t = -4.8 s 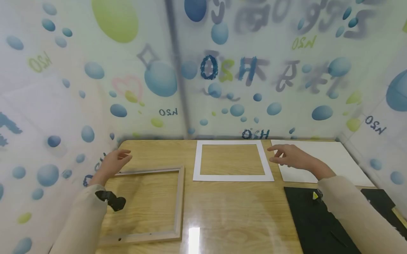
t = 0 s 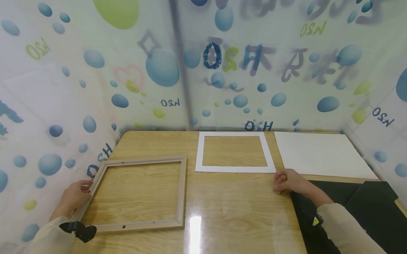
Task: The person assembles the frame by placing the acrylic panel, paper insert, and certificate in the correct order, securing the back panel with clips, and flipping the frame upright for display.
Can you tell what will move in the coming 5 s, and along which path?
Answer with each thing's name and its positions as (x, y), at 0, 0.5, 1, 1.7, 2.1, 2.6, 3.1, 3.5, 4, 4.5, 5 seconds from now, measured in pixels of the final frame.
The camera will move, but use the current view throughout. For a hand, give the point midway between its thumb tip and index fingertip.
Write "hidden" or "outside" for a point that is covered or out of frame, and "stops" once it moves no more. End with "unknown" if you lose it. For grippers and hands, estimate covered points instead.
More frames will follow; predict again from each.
clear acrylic panel: (241, 205) (241, 205) (243, 206) (243, 203) (239, 199) (231, 193) (207, 187) (193, 188) (181, 184) (170, 185) (150, 192)
right hand: (270, 185) (272, 181) (279, 175) (279, 168) (271, 165) (261, 157) (240, 153) (229, 157) (222, 155) (209, 155) (194, 159)

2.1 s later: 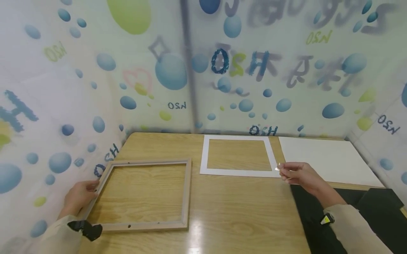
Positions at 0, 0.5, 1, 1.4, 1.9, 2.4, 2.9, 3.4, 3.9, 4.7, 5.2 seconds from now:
clear acrylic panel: (244, 202) (236, 195) (212, 189) (198, 190) (186, 186) (175, 186) (156, 193) (151, 194) (148, 194) (144, 194) (144, 194)
right hand: (276, 169) (267, 160) (245, 156) (234, 159) (227, 157) (214, 158) (200, 161) (195, 161) (192, 161) (187, 161) (186, 158)

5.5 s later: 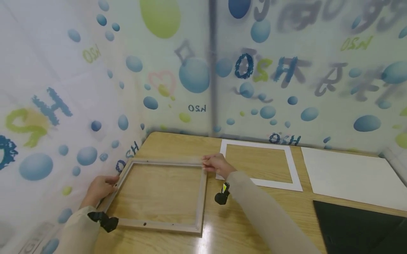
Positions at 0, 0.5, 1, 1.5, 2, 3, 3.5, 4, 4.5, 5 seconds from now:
right hand: (199, 161) (197, 162) (195, 164) (196, 164) (197, 164) (196, 165) stops

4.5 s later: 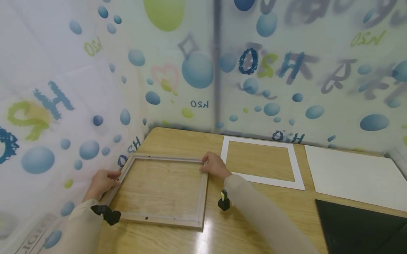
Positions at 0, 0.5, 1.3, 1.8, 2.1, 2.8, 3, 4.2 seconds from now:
right hand: (198, 166) (199, 164) (252, 152) (284, 156) (291, 161) (292, 167) (292, 167) (296, 165)

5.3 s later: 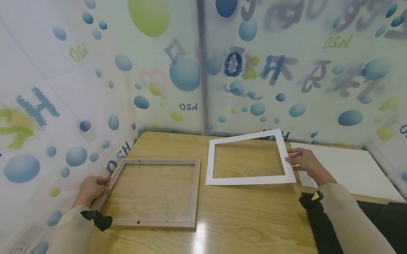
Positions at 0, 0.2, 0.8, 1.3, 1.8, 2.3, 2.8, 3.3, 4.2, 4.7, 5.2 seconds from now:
white paper mat insert: (249, 159) (249, 158) (250, 147) (238, 140) (208, 159) (187, 175) (170, 185) (163, 185) (158, 182) (153, 184) (151, 186)
right hand: (283, 155) (284, 153) (291, 145) (276, 143) (246, 159) (226, 172) (209, 178) (200, 175) (194, 173) (189, 178) (188, 183)

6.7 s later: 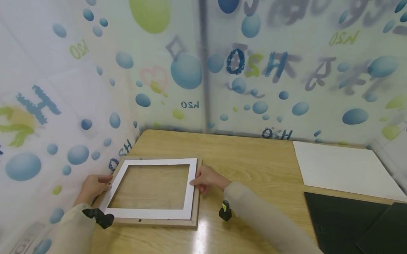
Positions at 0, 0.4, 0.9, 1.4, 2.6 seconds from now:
right hand: (190, 185) (192, 186) (192, 186) (214, 184) (267, 171)

